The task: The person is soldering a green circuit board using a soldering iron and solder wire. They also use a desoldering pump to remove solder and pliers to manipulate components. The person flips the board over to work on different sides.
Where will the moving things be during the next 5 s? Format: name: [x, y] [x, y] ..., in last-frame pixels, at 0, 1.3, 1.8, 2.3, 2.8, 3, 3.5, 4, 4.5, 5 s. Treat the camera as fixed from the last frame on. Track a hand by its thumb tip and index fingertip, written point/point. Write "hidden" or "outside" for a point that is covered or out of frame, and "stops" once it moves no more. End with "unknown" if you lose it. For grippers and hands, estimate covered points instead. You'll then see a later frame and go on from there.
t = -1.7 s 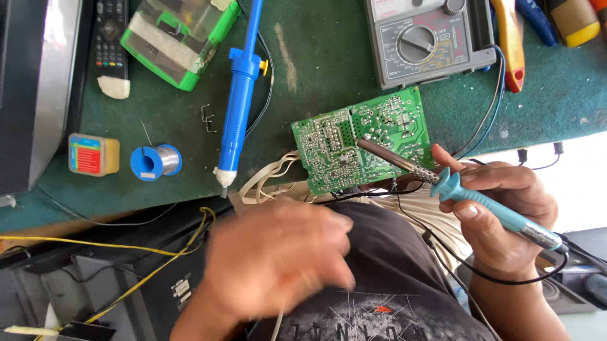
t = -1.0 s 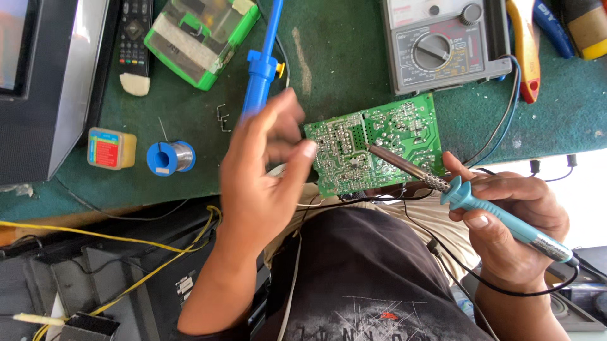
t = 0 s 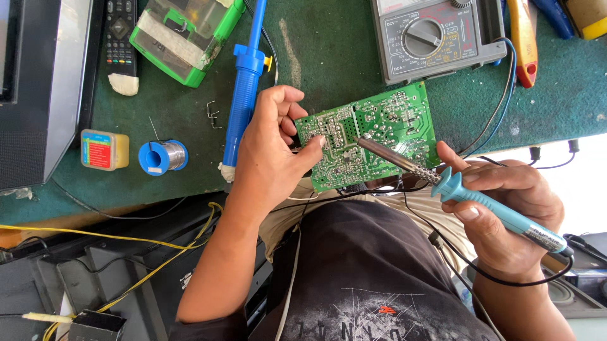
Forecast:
light blue soldering iron: [462, 192] [459, 195] [457, 195] [481, 193] outside outside outside outside stops
green circuit board with cream wires: [367, 137] [366, 138] [365, 137] [368, 140] [378, 158] [373, 155] [376, 160] [265, 126] [166, 140] [273, 111]
red-handled needle-nose pliers: hidden hidden hidden hidden outside outside outside outside outside [368, 228]
left hand: [320, 142]/[299, 99] [328, 139]/[311, 101] [329, 139]/[312, 103] [324, 133]/[314, 98] [332, 187]/[322, 151] [355, 192]/[342, 135] [366, 200]/[351, 131] [250, 200]/[265, 103] [134, 184]/[221, 124] [242, 147]/[297, 88]
right hand: [466, 208]/[473, 189] [458, 207]/[468, 190] [459, 208]/[468, 190] [493, 208]/[501, 187] outside outside outside outside outside [389, 202]/[361, 215]

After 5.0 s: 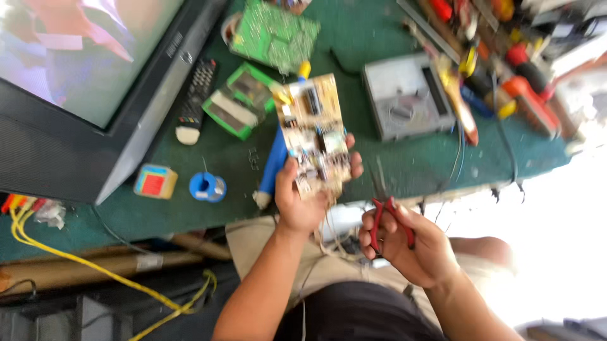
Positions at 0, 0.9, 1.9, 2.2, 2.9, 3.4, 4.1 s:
green circuit board with cream wires: [313, 135] [323, 133] [314, 123] [333, 147] [327, 139] [334, 139] [377, 181]
red-handled needle-nose pliers: [386, 207] [356, 203] [414, 181] [287, 91] [360, 48] [395, 28] [349, 40]
left hand: [292, 155]/[328, 124] [304, 156]/[339, 133] [302, 144]/[316, 121] [305, 128]/[352, 134] [296, 132]/[351, 138] [333, 171]/[323, 142] [372, 220]/[350, 156]
right hand: [396, 201]/[374, 218] [367, 203]/[374, 228] [423, 187]/[424, 216] [294, 99]/[333, 111] [277, 52]/[316, 60] [383, 37]/[400, 53] outside

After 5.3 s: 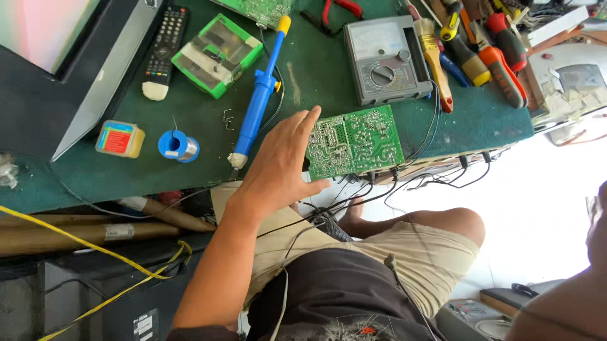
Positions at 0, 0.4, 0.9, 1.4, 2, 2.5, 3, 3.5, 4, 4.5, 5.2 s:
light blue soldering iron: hidden [507, 232] [449, 187] [406, 144] [365, 129] [399, 129] [400, 173] [395, 172] [395, 174] [390, 170] [388, 171]
green circuit board with cream wires: [353, 142] [344, 143] [341, 138] stops
blue spool of solder wire: [177, 146] [177, 146] [177, 146] [265, 174] [303, 171] [290, 155] [292, 153] [297, 153] [298, 153] [301, 152] [305, 152]
left hand: [329, 186]/[317, 109] [324, 185]/[304, 113] [218, 138]/[188, 113] [283, 165]/[278, 150] [326, 169]/[317, 152] [310, 155]/[290, 127] [308, 144]/[284, 123] [310, 143]/[289, 124] [311, 145]/[291, 122] [313, 144]/[295, 122] [317, 145]/[300, 120]
right hand: outside/[592, 231] [545, 261]/[535, 239] [480, 198]/[473, 188] [407, 181]/[410, 169] [348, 169]/[368, 153] [374, 162]/[399, 150] [409, 183]/[419, 175] [403, 183]/[409, 174] [402, 185]/[410, 174] [396, 179]/[404, 171] [395, 183]/[402, 171]

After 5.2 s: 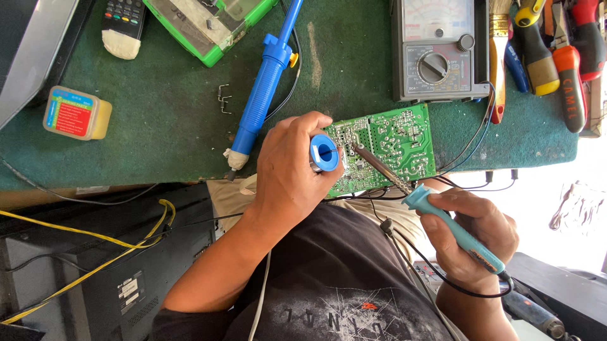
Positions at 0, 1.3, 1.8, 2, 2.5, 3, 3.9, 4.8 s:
blue spool of solder wire: [323, 153] [320, 153] [311, 153] [311, 154] [314, 155] [319, 155] [311, 147] [309, 147]
left hand: [340, 150]/[327, 121] [336, 149]/[322, 119] [330, 150]/[312, 121] [329, 152]/[310, 123] [330, 153]/[314, 124] [331, 150]/[321, 123] [329, 144]/[312, 113] [314, 164]/[305, 107]
right hand: [429, 213]/[438, 199] [431, 208]/[440, 197] [430, 210]/[439, 198] [435, 214]/[444, 200] [428, 207]/[432, 195] [428, 206]/[432, 193] [425, 208]/[432, 194] [429, 201]/[435, 189]

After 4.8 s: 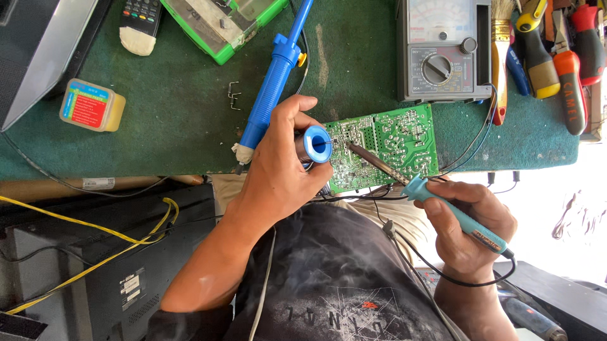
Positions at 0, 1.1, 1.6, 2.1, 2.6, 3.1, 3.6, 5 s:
light blue soldering iron: [425, 194] [426, 194] outside [600, 215] [587, 219] [582, 239] [489, 228] [426, 200]
blue spool of solder wire: [315, 145] [154, 107] stops
blue and yellow desoldering pump: [285, 54] [285, 54] [290, 52] [167, 167] [309, 218] [379, 248] [403, 245] [270, 104]
left hand: [319, 161]/[312, 104] [184, 98]/[116, 78] [273, 111]/[260, 78] [189, 205]/[227, 147] [285, 249]/[329, 187] [402, 283]/[369, 235] [426, 299]/[406, 219] [254, 163]/[285, 70]
right hand: [432, 199]/[437, 188] [433, 199]/[437, 188] outside outside outside/[601, 222] [606, 269]/[598, 242] [504, 253]/[491, 225] [428, 203]/[436, 195]

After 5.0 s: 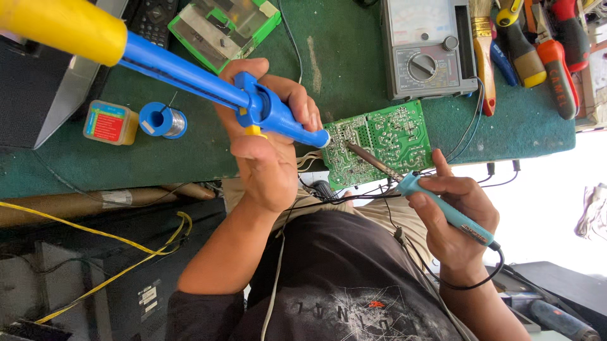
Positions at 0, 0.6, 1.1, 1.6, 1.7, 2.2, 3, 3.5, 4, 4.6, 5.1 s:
blue and yellow desoldering pump: [254, 102] [277, 98] [285, 96] [281, 97] [281, 97] [269, 93] [290, 101] [297, 102] [302, 103] [304, 104] [309, 106]
left hand: [238, 146]/[267, 74] [291, 118]/[289, 73] [288, 135]/[295, 65] [286, 135]/[292, 67] [284, 136]/[291, 67] [266, 127]/[278, 63] [297, 137]/[300, 69] [298, 132]/[304, 71] [304, 138]/[308, 73] [310, 128]/[311, 75] [311, 139]/[315, 74]

